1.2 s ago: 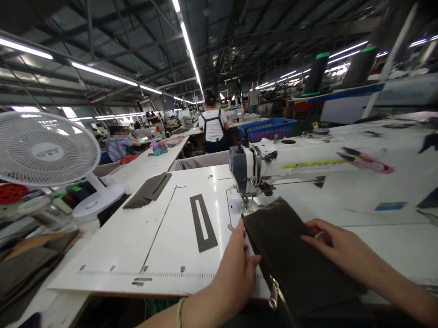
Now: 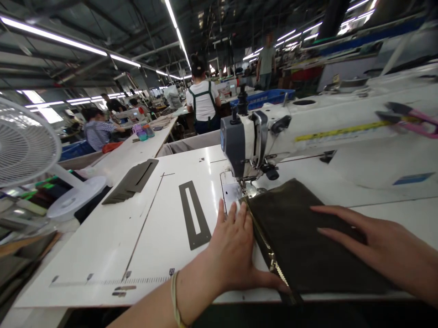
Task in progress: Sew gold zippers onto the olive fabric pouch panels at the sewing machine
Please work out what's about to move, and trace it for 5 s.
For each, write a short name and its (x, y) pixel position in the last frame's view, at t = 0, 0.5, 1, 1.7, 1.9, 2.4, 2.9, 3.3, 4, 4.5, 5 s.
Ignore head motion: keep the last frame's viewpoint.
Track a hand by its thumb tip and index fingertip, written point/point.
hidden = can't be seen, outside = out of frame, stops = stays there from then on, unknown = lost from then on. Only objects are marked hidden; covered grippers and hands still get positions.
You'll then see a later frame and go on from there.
olive pouch panel with gold zipper: (308, 241) (308, 247) (303, 235) (297, 243) (297, 238) (305, 247) (292, 221) (296, 217) (299, 224) (297, 231) (290, 211)
olive slotted zipper facing strip: (194, 214) (194, 214) (192, 216) (215, 256) (218, 246) (268, 247) (259, 226) (260, 224) (262, 229) (263, 237) (259, 218)
left hand: (295, 292)/(256, 210) (292, 292)/(253, 210) (226, 294)/(206, 214) (203, 260)/(214, 236) (203, 224)/(214, 220) (249, 221)/(253, 219) (246, 218)/(252, 210) (240, 218)/(251, 209) (242, 217)/(253, 210) (248, 219)/(254, 213) (246, 207)/(251, 201)
right hand: (323, 228)/(315, 211) (276, 217)/(270, 192) (269, 231)/(255, 208) (269, 220)/(255, 206) (265, 220)/(252, 205) (272, 225)/(253, 207) (269, 221)/(249, 203) (259, 218)/(252, 201) (260, 227)/(252, 203) (268, 231)/(251, 209) (267, 212)/(253, 192)

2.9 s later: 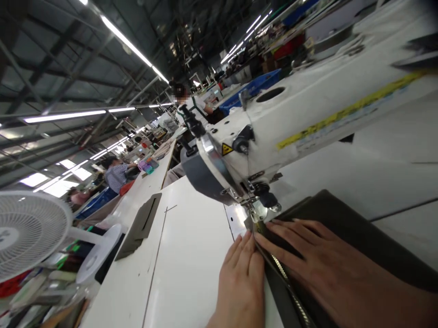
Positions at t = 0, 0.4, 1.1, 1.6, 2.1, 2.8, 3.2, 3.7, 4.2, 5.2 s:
olive pouch panel with gold zipper: (328, 260) (333, 248) (343, 259) (344, 277) (321, 238) (316, 234) (319, 236) (323, 237) (329, 243) (338, 256)
olive slotted zipper facing strip: (279, 278) (278, 270) (283, 278) (292, 289) (283, 258) stops
left hand: (260, 263)/(267, 244) (253, 261)/(266, 242) (255, 261)/(268, 245) (263, 263)/(271, 248) (260, 237)/(264, 227) (259, 235)/(264, 227) (259, 236)/(263, 228) (255, 235)/(262, 228) (252, 233)/(257, 225) (273, 262)/(272, 253)
right hand: (294, 263)/(258, 239) (278, 261)/(261, 235) (284, 272)/(263, 237) (299, 275)/(264, 247) (289, 241)/(258, 221) (292, 245)/(258, 222) (290, 242)/(257, 217) (287, 239)/(256, 220) outside/(294, 315) outside

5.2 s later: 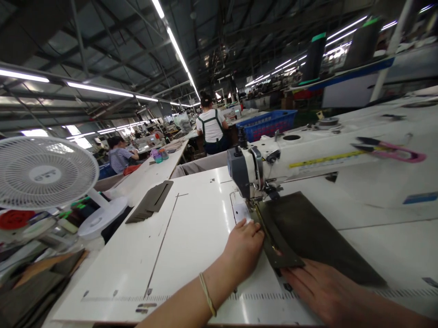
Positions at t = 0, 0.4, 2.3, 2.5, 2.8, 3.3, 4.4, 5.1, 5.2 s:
olive pouch panel with gold zipper: (308, 237) (305, 231) (288, 205) (288, 206) (288, 207) (292, 208) (293, 207) (290, 206) (290, 204)
olive slotted zipper facing strip: (272, 235) (272, 231) (261, 214) (263, 215) (264, 215) (266, 212) (264, 211) (261, 215) (261, 214)
left hand: (264, 241)/(265, 237) (262, 235)/(264, 232) (251, 228)/(256, 221) (254, 227)/(262, 222) (258, 226)/(263, 222) (256, 227)/(263, 223) (257, 226)/(263, 223) (256, 232)/(263, 230) (256, 232)/(264, 231)
right hand: (304, 283)/(278, 277) (293, 270)/(273, 267) (265, 208)/(261, 214) (267, 206)/(265, 215) (268, 207)/(267, 212) (265, 203)/(268, 206) (265, 199)/(269, 203) (272, 236)/(265, 234) (274, 234)/(266, 235)

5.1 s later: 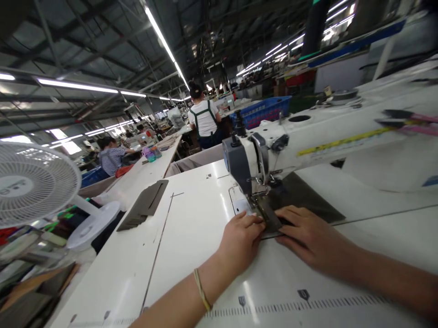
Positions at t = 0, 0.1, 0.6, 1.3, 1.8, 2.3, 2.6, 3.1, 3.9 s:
olive pouch panel with gold zipper: (298, 200) (298, 198) (300, 199) (296, 197) (300, 195) (298, 191) (296, 190) stops
olive slotted zipper facing strip: (266, 212) (265, 211) (266, 211) (262, 208) (264, 207) (263, 204) (261, 206) (261, 204) (258, 204)
left hand: (261, 232)/(269, 229) (261, 231)/(270, 230) (262, 227)/(267, 227) (261, 229)/(265, 223) (260, 222)/(266, 222) (261, 219)/(264, 218) (258, 216)/(262, 216) (257, 214)/(258, 214) (254, 213)/(256, 216)
right hand: (280, 235)/(271, 233) (281, 234)/(272, 234) (280, 230)/(274, 233) (282, 222)/(264, 217) (274, 220)/(264, 214) (273, 215)/(262, 212) (273, 210)/(261, 207) (269, 207)/(261, 206) (267, 204)/(261, 207)

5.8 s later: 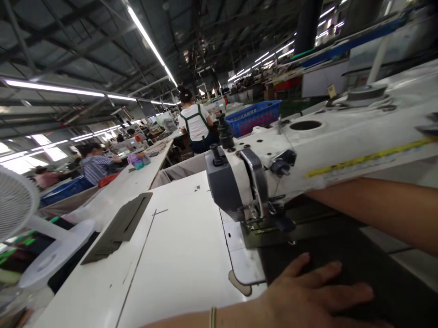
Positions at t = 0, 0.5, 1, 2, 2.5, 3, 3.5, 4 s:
olive pouch panel with gold zipper: (335, 264) (322, 259) (316, 283) (325, 280) (331, 286) (321, 281) (317, 270) (317, 274)
olive slotted zipper facing strip: (301, 230) (296, 233) (302, 227) (306, 219) (308, 220) (304, 216) stops
left hand: outside outside (247, 246)/(252, 244) (250, 243)/(252, 243) (253, 244)/(255, 243) (248, 242)/(251, 243) (244, 241)/(247, 245) (247, 238)/(247, 245)

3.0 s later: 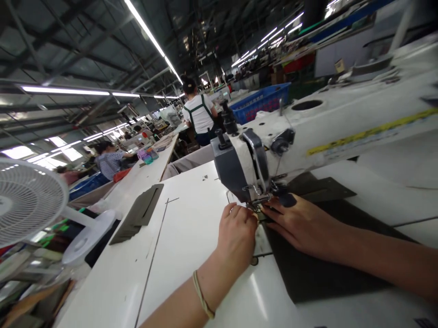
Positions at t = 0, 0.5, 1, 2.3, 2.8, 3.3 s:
olive pouch panel with gold zipper: (322, 251) (318, 242) (318, 245) (317, 260) (318, 271) (321, 286)
olive slotted zipper facing strip: (308, 195) (306, 194) (308, 194) (287, 251) (296, 220) (292, 220)
left hand: (253, 221)/(256, 222) (250, 221)/(253, 224) (253, 218)/(253, 224) (271, 262)/(269, 249) (276, 238)/(277, 226) (274, 231)/(277, 227)
right hand: (270, 220)/(265, 217) (269, 211)/(262, 215) (272, 209)/(264, 217) unknown

